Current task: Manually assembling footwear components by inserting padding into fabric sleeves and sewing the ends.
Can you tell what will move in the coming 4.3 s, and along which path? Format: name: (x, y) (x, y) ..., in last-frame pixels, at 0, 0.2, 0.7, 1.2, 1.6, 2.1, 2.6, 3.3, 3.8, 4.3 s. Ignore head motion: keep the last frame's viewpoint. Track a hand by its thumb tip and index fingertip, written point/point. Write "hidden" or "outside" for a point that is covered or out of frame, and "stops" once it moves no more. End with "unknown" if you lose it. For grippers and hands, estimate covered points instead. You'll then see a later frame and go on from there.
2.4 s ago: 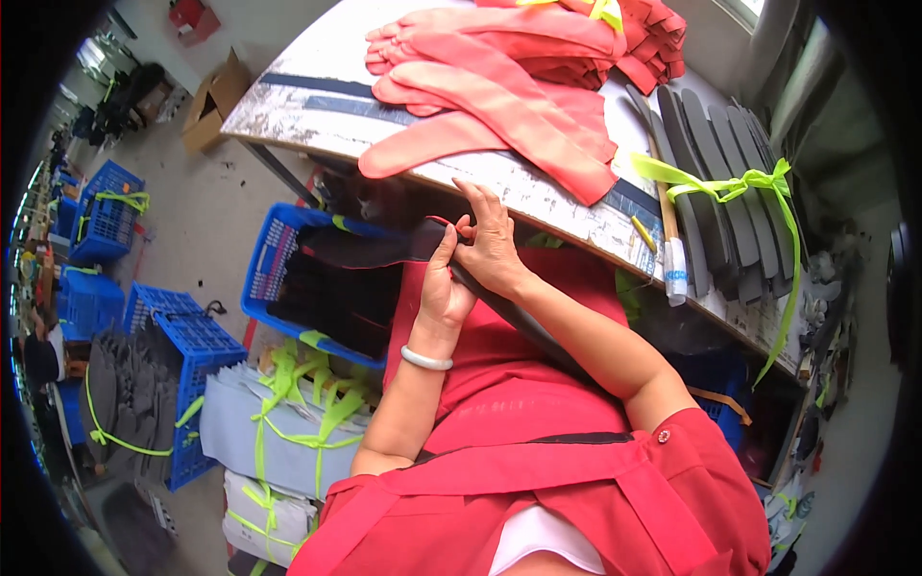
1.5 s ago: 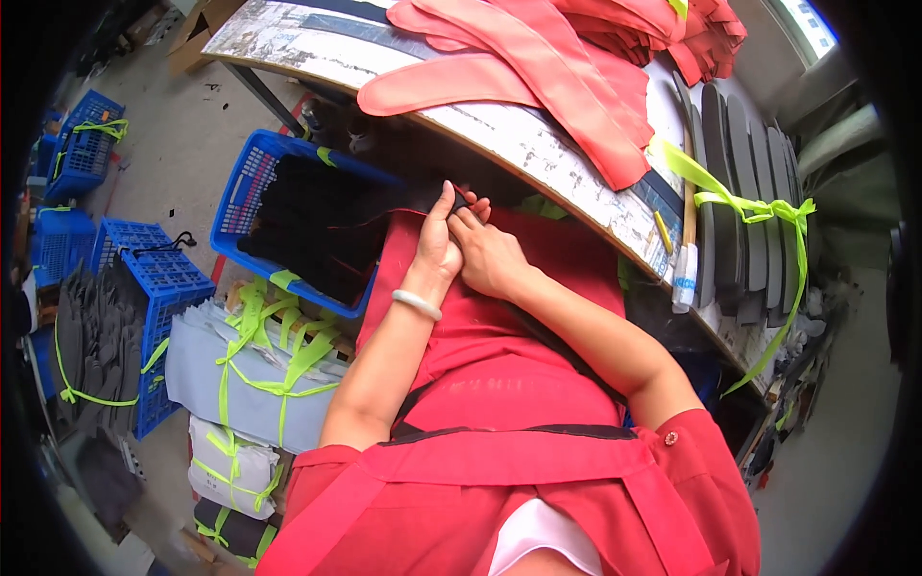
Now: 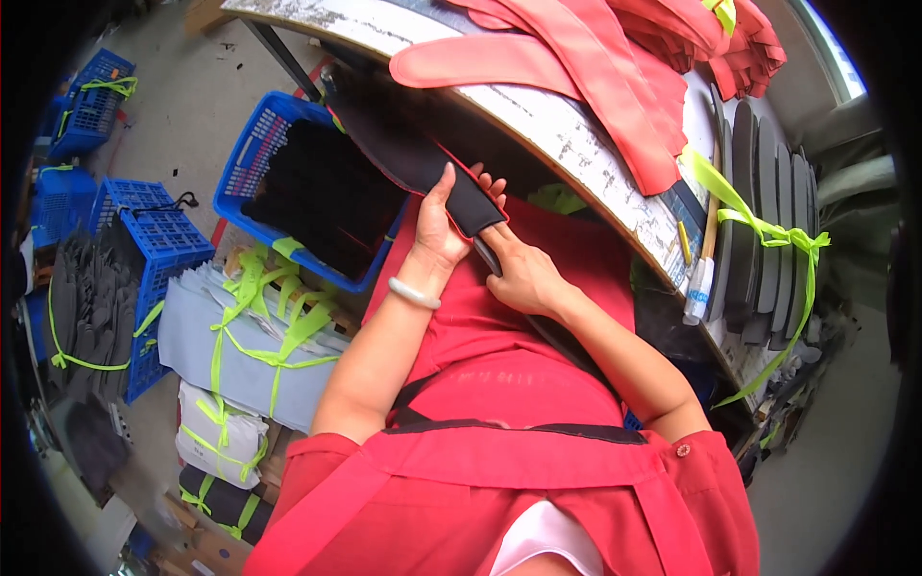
black and red fabric sleeve: (403, 151) (399, 154) (413, 158) (413, 157) (417, 156) (419, 155) (421, 155) (433, 155) (444, 159) (435, 162)
gray foam padding strip: (540, 324) (524, 300) (531, 322) (520, 295) (516, 296) (480, 247) (473, 236) (482, 241) (482, 242) (471, 243)
left hand: (452, 166)/(481, 167) (465, 173)/(473, 169) (451, 168)/(481, 175) (467, 174)/(484, 174) (467, 175)/(473, 170) (460, 169)/(478, 175) (459, 166)/(482, 173) (457, 165)/(491, 174) (474, 172)/(497, 175) (464, 170)/(476, 171)
right hand: (491, 260)/(476, 226) (472, 243)/(470, 229) (492, 271)/(477, 234) (481, 248)/(464, 210) (473, 251)/(465, 219) (486, 263)/(476, 231) (487, 253)/(470, 217) (492, 257)/(472, 215) (492, 255)/(477, 220) (483, 262)/(473, 229)

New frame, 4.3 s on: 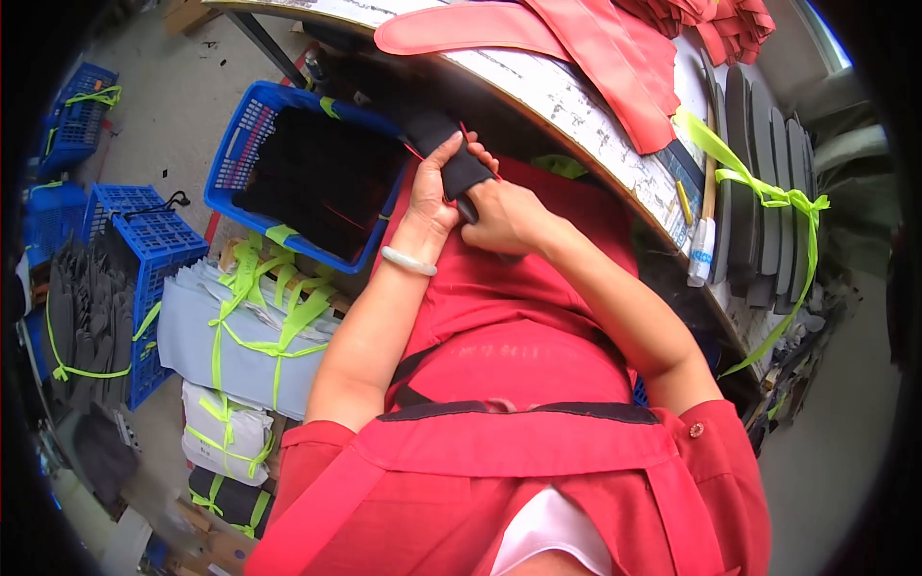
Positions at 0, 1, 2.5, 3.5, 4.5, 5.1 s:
black and red fabric sleeve: (428, 130) (446, 127) (453, 83) (416, 100) (340, 203) (275, 165)
left hand: (458, 135)/(470, 137) (482, 151)/(491, 148) (486, 216)/(517, 221) (480, 200)/(483, 188) (284, 140)/(282, 138) (226, 64)/(229, 65)
right hand: (481, 229)/(470, 196) (496, 206)/(476, 187) (441, 156)/(413, 158) (416, 114)/(407, 117) (476, 277)/(493, 277) (461, 274)/(461, 267)

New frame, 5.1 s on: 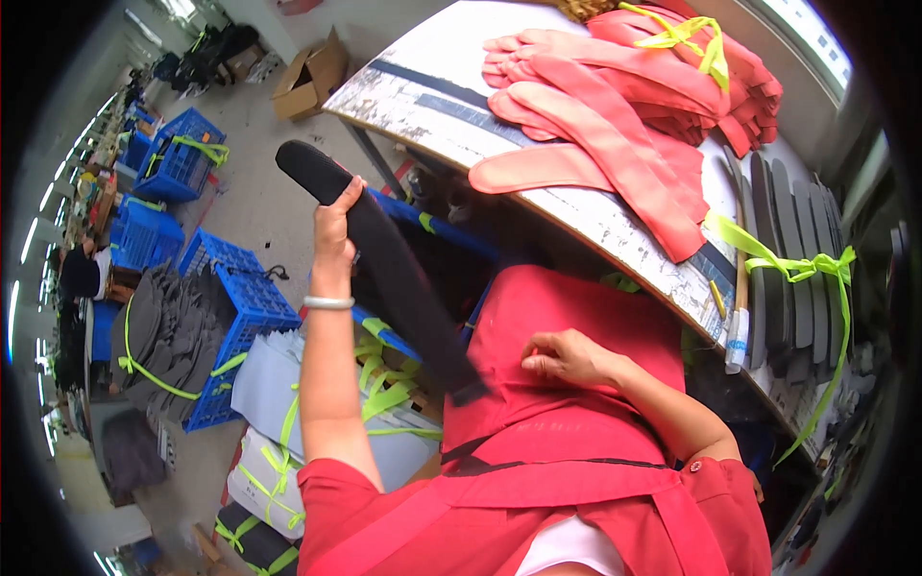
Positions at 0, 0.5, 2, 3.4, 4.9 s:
black and red fabric sleeve: (392, 266) (490, 385) (514, 386) (502, 362) (508, 384)
small yellow awl: (717, 300) (717, 300) (717, 300) (572, 329) (716, 290)
left hand: (358, 181)/(359, 182) (540, 326)/(540, 330) (563, 348)/(565, 347) (536, 331)/(537, 328) (553, 348)/(552, 281)
right hand: (527, 363)/(528, 361) (521, 300)/(524, 292) (625, 303)/(624, 291) (574, 343)/(565, 331) (665, 267)/(660, 260)

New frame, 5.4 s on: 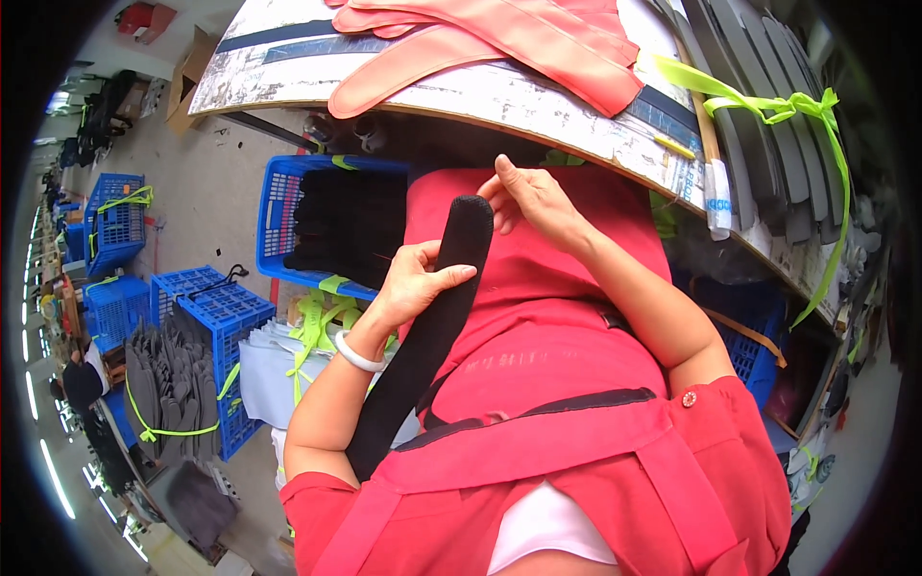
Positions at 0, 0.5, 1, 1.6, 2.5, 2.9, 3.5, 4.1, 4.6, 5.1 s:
black and red fabric sleeve: (426, 343) (428, 344) (449, 328) (470, 309) (473, 309) (443, 332) (437, 337) (440, 333) stops
small yellow awl: (674, 147) (674, 147) (623, 184) (519, 259) (519, 269) (503, 272) (499, 265) (494, 257) (488, 262) (595, 167)
left hand: (472, 272)/(472, 264) (482, 238)/(496, 239) (492, 254)/(508, 243) (495, 284)/(502, 271) (495, 290)/(498, 276) (478, 292)/(485, 274) (465, 279)/(472, 265) (468, 269)/(474, 257) (464, 269)/(470, 259) (487, 267)/(493, 227)
right hand: (494, 163)/(483, 201) (473, 223)/(473, 227) (632, 134)/(638, 134) (531, 270)/(529, 260) (516, 274)/(510, 298) (511, 279)/(508, 290) (511, 262)/(504, 273) (496, 262)/(492, 285) (492, 271)/(488, 282) (616, 125)/(614, 120)

